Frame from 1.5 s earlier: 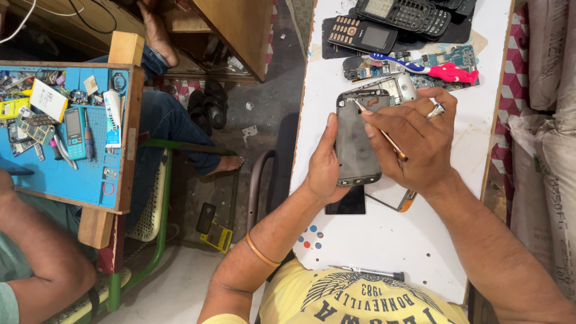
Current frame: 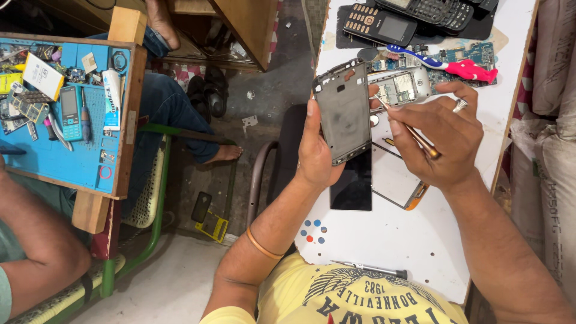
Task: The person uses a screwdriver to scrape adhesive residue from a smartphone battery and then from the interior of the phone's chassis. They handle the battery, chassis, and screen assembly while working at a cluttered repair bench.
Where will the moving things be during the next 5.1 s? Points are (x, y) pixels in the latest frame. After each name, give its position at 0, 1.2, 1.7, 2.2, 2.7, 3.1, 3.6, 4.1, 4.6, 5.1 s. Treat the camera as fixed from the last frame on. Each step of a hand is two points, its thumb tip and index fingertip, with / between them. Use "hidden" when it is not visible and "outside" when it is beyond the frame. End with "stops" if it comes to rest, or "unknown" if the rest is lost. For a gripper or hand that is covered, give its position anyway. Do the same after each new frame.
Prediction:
gray metal phone chassis: (344, 112) (319, 105) (327, 106) (359, 119) (364, 124) (353, 120) (373, 139) (373, 135) (321, 104) (258, 137)
copper-colored precision screwdriver: (408, 127) (384, 153) (356, 183) (360, 147) (365, 142) (352, 170) (392, 135) (401, 130) (429, 116) (429, 115)
left hand: (308, 101)/(355, 78) (280, 105)/(326, 70) (281, 105)/(339, 76) (323, 97)/(375, 90) (333, 99)/(380, 101) (320, 98)/(370, 98) (352, 106)/(396, 116) (349, 107)/(389, 120) (299, 115)/(330, 80) (284, 161)/(273, 125)
right hand: (394, 119)/(392, 117) (367, 150)/(363, 148) (348, 176)/(341, 169) (358, 150)/(349, 141) (361, 144)/(355, 136) (349, 174)/(343, 167) (375, 131)/(375, 123) (386, 122)/(387, 115) (411, 109)/(411, 106) (413, 108)/(412, 103)

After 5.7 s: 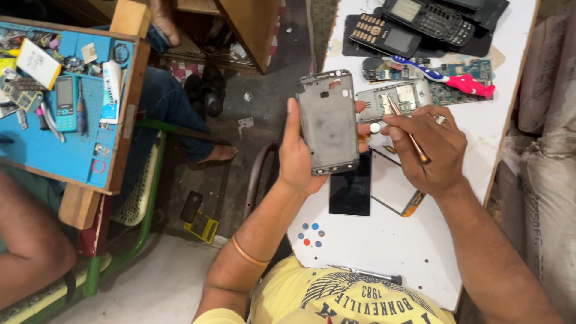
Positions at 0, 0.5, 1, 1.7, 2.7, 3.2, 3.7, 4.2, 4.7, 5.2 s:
gray metal phone chassis: (329, 122) (345, 137) (359, 145) (378, 147) (383, 141) (377, 137) (380, 129) (369, 123) (368, 122) (353, 112)
copper-colored precision screwdriver: (408, 129) (406, 123) (406, 132) (425, 128) (434, 126) (430, 121) (437, 115) (425, 120) (420, 121) (443, 106)
left hand: (287, 103)/(340, 89) (311, 114)/(362, 109) (328, 118)/(373, 126) (340, 124)/(364, 137) (359, 147)/(367, 132) (350, 141)/(362, 126) (340, 123)/(390, 130) (326, 115)/(383, 129) (326, 116)/(381, 127) (313, 120)/(367, 121)
right hand: (392, 126)/(389, 120) (384, 123)/(387, 114) (388, 124)/(394, 128) (408, 116)/(404, 123) (414, 108)/(408, 121) (409, 107)/(401, 117) (419, 107)/(410, 116) (403, 128)/(405, 120) (399, 127)/(398, 122) (460, 114)/(432, 94)

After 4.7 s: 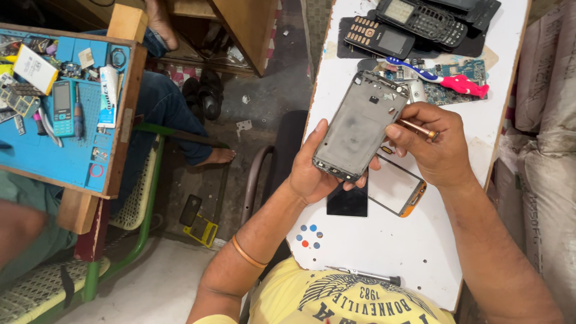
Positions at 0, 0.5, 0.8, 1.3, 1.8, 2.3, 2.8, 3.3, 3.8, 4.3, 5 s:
gray metal phone chassis: (361, 126) (347, 116) (351, 121) (343, 115) (360, 126) (331, 110) (325, 109) (331, 109) (359, 122) (365, 129) (345, 114)
copper-colored precision screwdriver: (412, 125) (433, 110) (423, 121) (414, 138) (414, 123) (379, 156) (381, 163) (382, 165) (363, 181) (371, 160) (509, 81)
left hand: (320, 120)/(374, 131) (307, 124)/(360, 124) (316, 131)/(358, 125) (315, 142)/(350, 124) (333, 151)/(361, 129) (305, 134)/(344, 125) (291, 128)/(341, 119) (289, 120)/(349, 119) (319, 122)/(357, 123) (327, 122)/(371, 142) (317, 125)/(359, 103)
right hand: (392, 131)/(390, 125) (450, 118)/(423, 98) (418, 120)/(411, 103) (401, 129)/(395, 116) (405, 121)/(406, 106) (371, 151)/(364, 142) (374, 163)/(364, 155) (377, 164)/(364, 158) (354, 189)/(341, 174) (361, 167)/(352, 150) (561, 78)/(511, 57)

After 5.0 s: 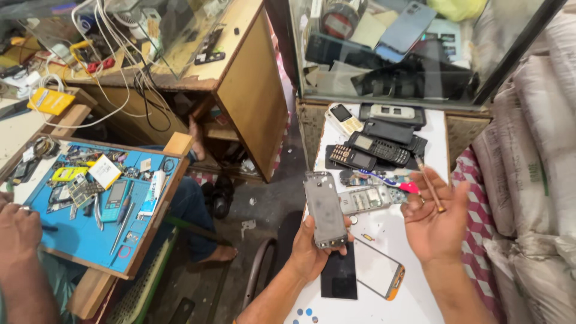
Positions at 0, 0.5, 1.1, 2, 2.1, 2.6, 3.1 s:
gray metal phone chassis: (325, 210) (310, 207) (300, 206) (302, 216) (302, 217) (306, 218) (298, 208)
copper-colored precision screwdriver: (430, 186) (373, 207) (377, 194) (372, 215) (372, 216) (370, 217) (356, 218)
left hand: (304, 217)/(336, 203) (288, 217)/(326, 200) (274, 208)/(322, 201) (303, 248)/(309, 199) (301, 248)/(308, 200) (306, 245)/(311, 201) (294, 228)/(309, 197)
right hand: (459, 183)/(426, 172) (358, 215)/(357, 198) (371, 206)/(370, 184) (354, 216)/(357, 201) (354, 219)/(357, 206) (353, 218)/(355, 204) (343, 224)/(342, 213)

